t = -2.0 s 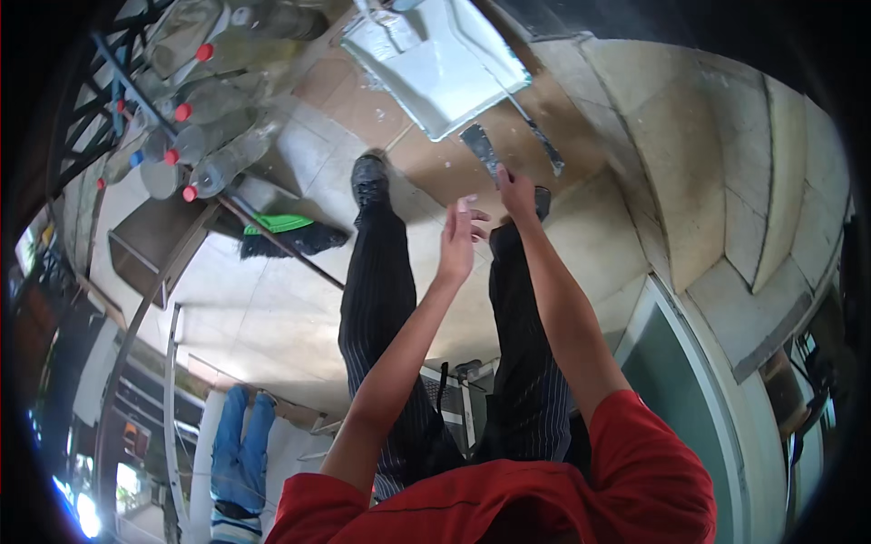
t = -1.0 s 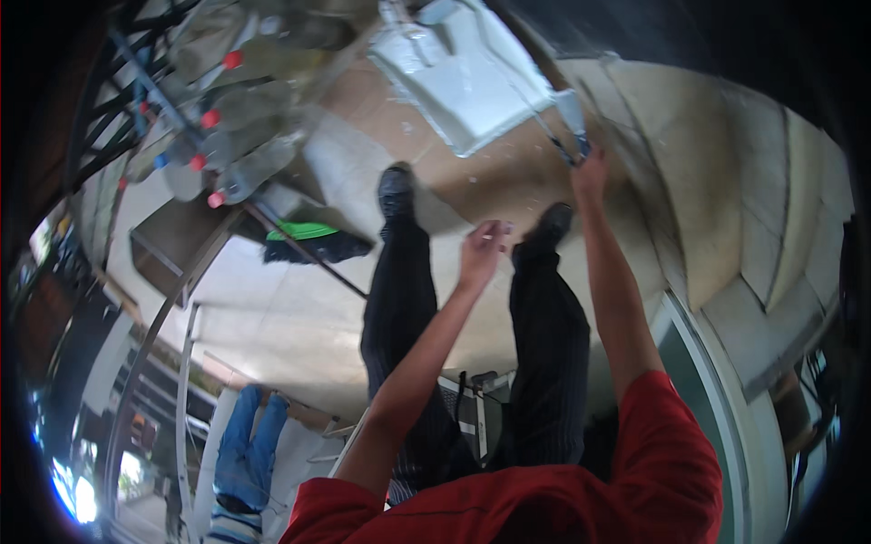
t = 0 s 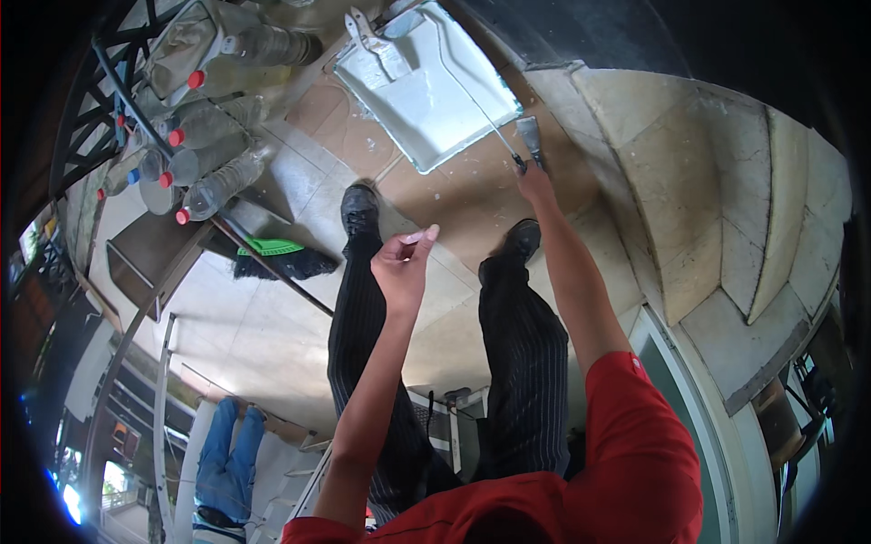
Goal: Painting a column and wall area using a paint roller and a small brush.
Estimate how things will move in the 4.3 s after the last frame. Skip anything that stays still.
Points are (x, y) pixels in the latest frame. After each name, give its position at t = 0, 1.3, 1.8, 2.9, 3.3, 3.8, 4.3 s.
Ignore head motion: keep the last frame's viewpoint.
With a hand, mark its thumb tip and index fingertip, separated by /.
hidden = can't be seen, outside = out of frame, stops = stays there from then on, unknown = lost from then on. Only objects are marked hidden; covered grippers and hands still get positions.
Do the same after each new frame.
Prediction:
long-handled paint roller: (476, 105) (442, 27) (399, 6) (421, 71) (413, 286) (449, 407) (441, 367)
small paint-covered brush: (378, 49) (397, 70) (354, 79) (359, 70) stops
left hand: (428, 232)/(424, 235) (393, 40)/(373, 36) (333, 70)/(320, 77) (208, 193)/(231, 193) (164, 170)/(192, 163) (36, 250)/(61, 216) (62, 288)/(92, 244)
right hand: (514, 173)/(527, 164) (552, 188)/(553, 170) (525, 196)/(528, 176) (497, 268)/(511, 248) (469, 345)/(488, 319) (446, 364)/(460, 343) (430, 351)/(432, 331)

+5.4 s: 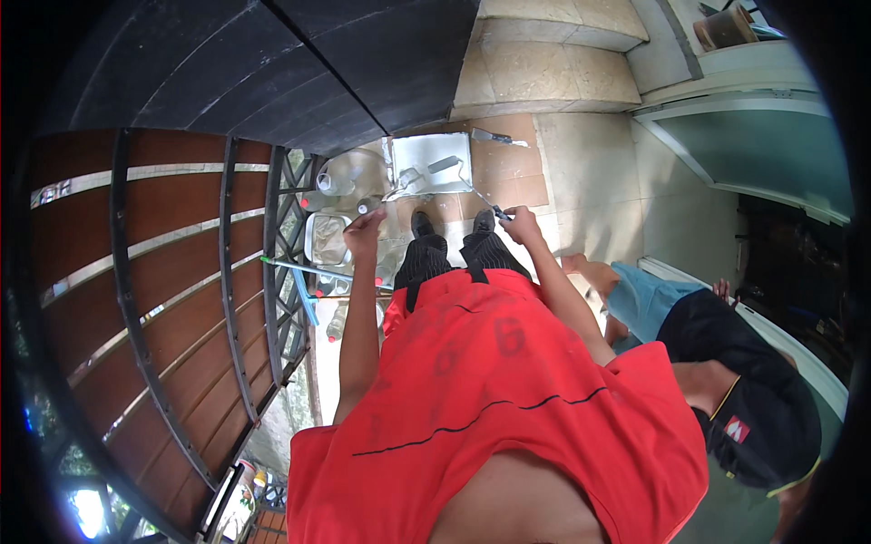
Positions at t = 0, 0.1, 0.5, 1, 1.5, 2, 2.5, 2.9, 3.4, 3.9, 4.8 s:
long-handled paint roller: (475, 190) (478, 188) (479, 185) (483, 179) (514, 178) (516, 194) (517, 180) (517, 181) (552, 182) (571, 135) (660, 43)
left hand: (379, 211)/(378, 211) (389, 203)/(390, 201) (410, 187)/(403, 192) (423, 163)/(421, 168) (429, 189)/(425, 188) (421, 210)/(426, 217) (414, 182)/(412, 186) (395, 211)/(394, 212) (392, 158)/(397, 154) (372, 17)/outside unknown
right hand: (502, 223)/(508, 215) (505, 221)/(509, 213) (502, 214)/(510, 205) (512, 203)/(514, 198) (572, 230)/(569, 217) (562, 247)/(560, 231) (566, 233)/(559, 217) (575, 238)/(568, 219) (645, 274)/(633, 248) (677, 292)/(663, 255) (710, 288)/(711, 235)

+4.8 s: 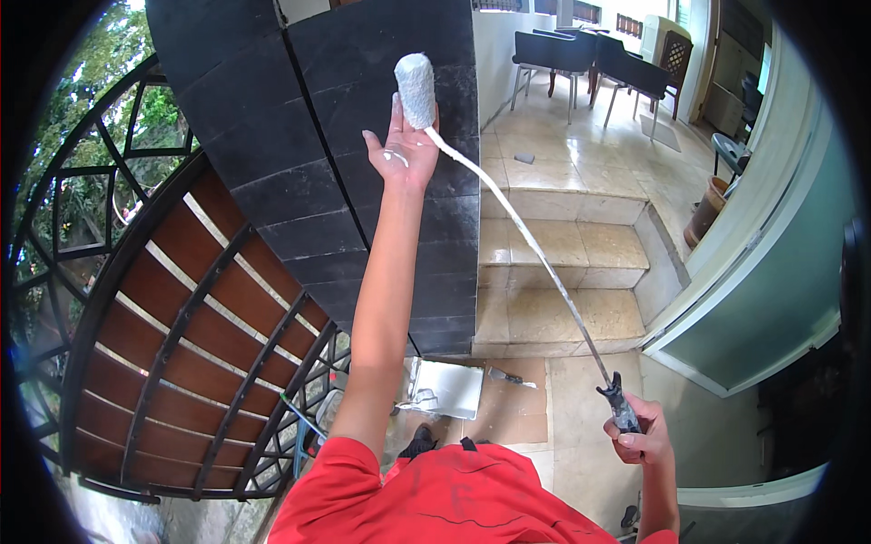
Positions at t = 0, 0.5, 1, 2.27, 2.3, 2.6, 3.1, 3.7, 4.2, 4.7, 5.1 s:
long-handled paint roller: (539, 253) (567, 189) (556, 88) (464, 117) (462, 117) (468, 121) (453, 103) (471, 109) (478, 116) (471, 97) (461, 66)
left hand: (364, 132)/(402, 94) (358, 67)/(400, 38) outside (288, 13)/outside (287, 13)/outside (287, 15)/outside (286, 19)/outside (290, 19)/outside (294, 13)/outside (293, 12)/outside (292, 36)/(335, 8)
right hand: (622, 441)/(614, 392) (630, 410)/(635, 350) (615, 287)/(626, 227) (493, 288)/(509, 244) (491, 288)/(507, 244) (489, 293)/(511, 248) (474, 270)/(500, 223) (489, 282)/(510, 236) (495, 282)/(515, 236) (489, 261)/(513, 213) (484, 222)/(502, 179)

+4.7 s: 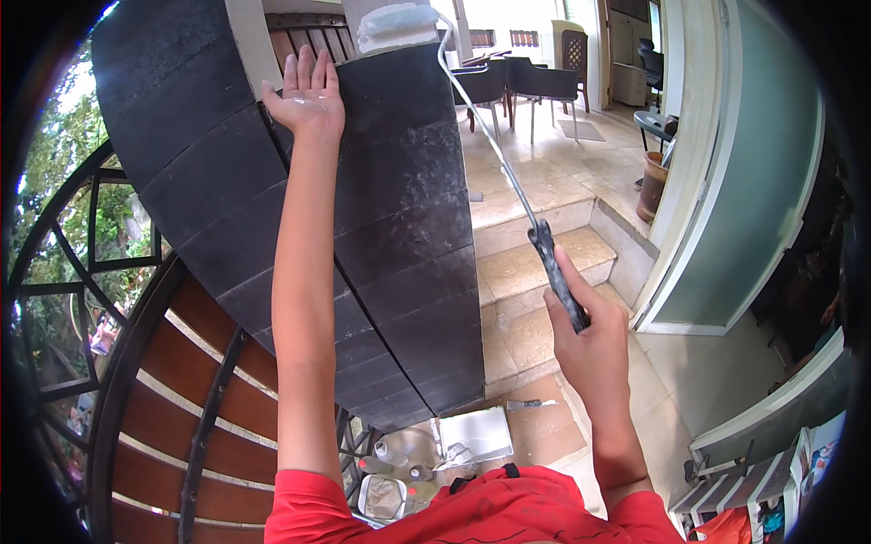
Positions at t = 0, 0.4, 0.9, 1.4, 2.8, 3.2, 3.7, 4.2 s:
long-handled paint roller: (498, 154) (477, 125) (472, 144) (452, 130) (457, 158) (457, 161) (420, 68) (407, 23)
left hand: (264, 85)/(294, 55) (274, 111)/(309, 78) (394, 274)/(423, 241) (396, 356)/(416, 331) (399, 365)/(419, 347) stops
right hand: (554, 293)/(561, 247) (533, 263)/(538, 222) (527, 286)/(532, 243) (502, 266)/(506, 224) (509, 308)/(515, 262) (502, 313)/(509, 268) (470, 211)/(475, 166) (452, 146)/(454, 100)

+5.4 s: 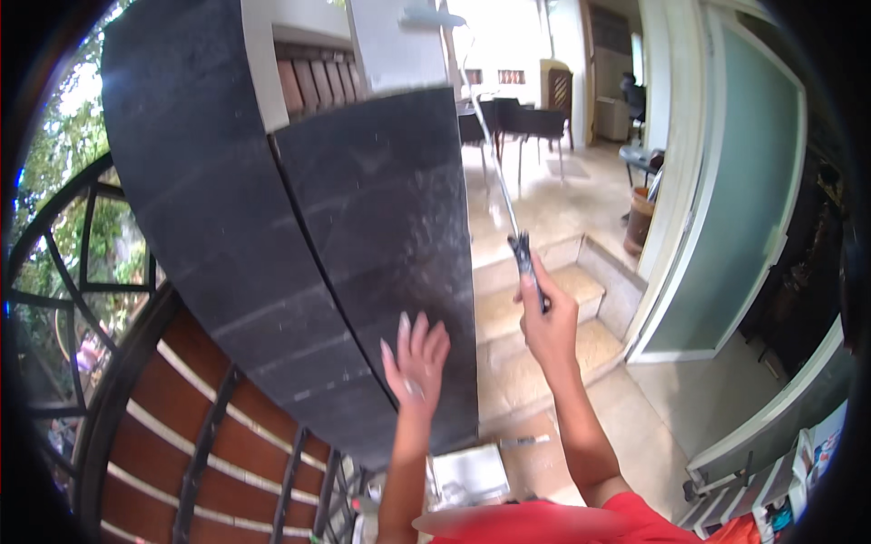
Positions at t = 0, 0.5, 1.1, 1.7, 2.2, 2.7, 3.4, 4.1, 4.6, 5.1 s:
long-handled paint roller: (493, 156) (520, 186) (494, 151) (489, 165) (466, 153) (473, 193) (479, 192) (444, 215) (463, 214) (464, 204)
left hand: (386, 344)/(412, 315) (375, 290)/(397, 261) (381, 319)/(420, 328) (425, 304)/(447, 326) (480, 322)/(488, 317) (467, 350)/(484, 341) (458, 357)/(476, 349) (432, 371)/(454, 363) (429, 374)/(454, 367) (436, 371)/(461, 367)
right hand: (530, 280)/(538, 254) (547, 264)/(548, 241) (539, 259)/(540, 237) (529, 262)/(523, 277) (501, 258)/(498, 275) (503, 302)/(501, 314) (507, 303)/(505, 317) (472, 324)/(475, 335) (500, 327)/(503, 341) (503, 321)/(508, 341)

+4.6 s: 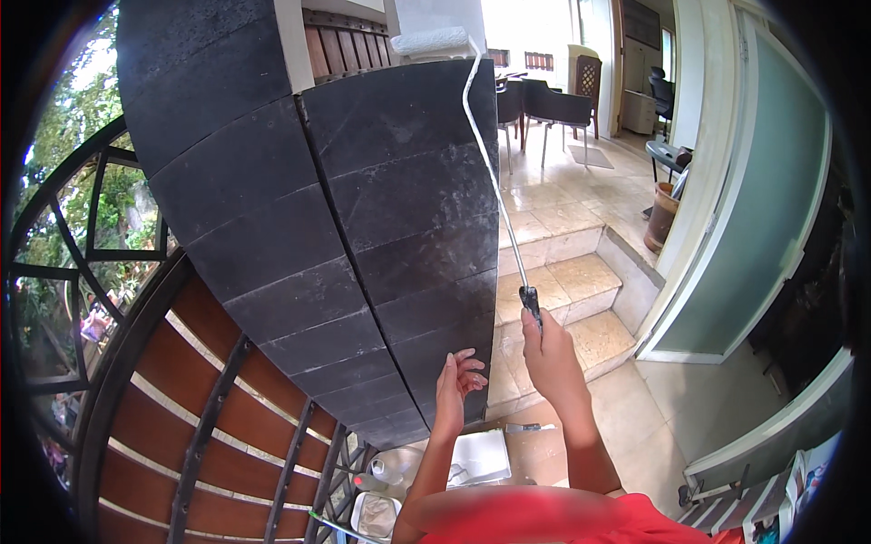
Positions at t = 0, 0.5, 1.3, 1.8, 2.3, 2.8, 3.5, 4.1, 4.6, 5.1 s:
long-handled paint roller: (498, 194) (502, 183) (504, 196) (507, 167) (496, 167) (637, 114) (629, 410) (536, 443) (495, 422) (487, 414)
left hand: (449, 357)/(474, 352) (456, 355)/(482, 353) (462, 353)/(487, 352) (440, 362)/(465, 359) (443, 372)/(467, 370) (447, 345)/(465, 341) (467, 424)/(477, 427) (424, 498)/(428, 501) (440, 531)/(445, 533) (442, 508)/(448, 509)
right hand: (531, 315)/(531, 329) (536, 309)/(538, 330) (539, 319)/(539, 336) (541, 291)/(543, 312) (528, 298)/(521, 313) (712, 261)/(709, 221) (647, 477)/(649, 463) (546, 455)/(549, 460) (494, 413)/(497, 415) (489, 386)/(496, 388)

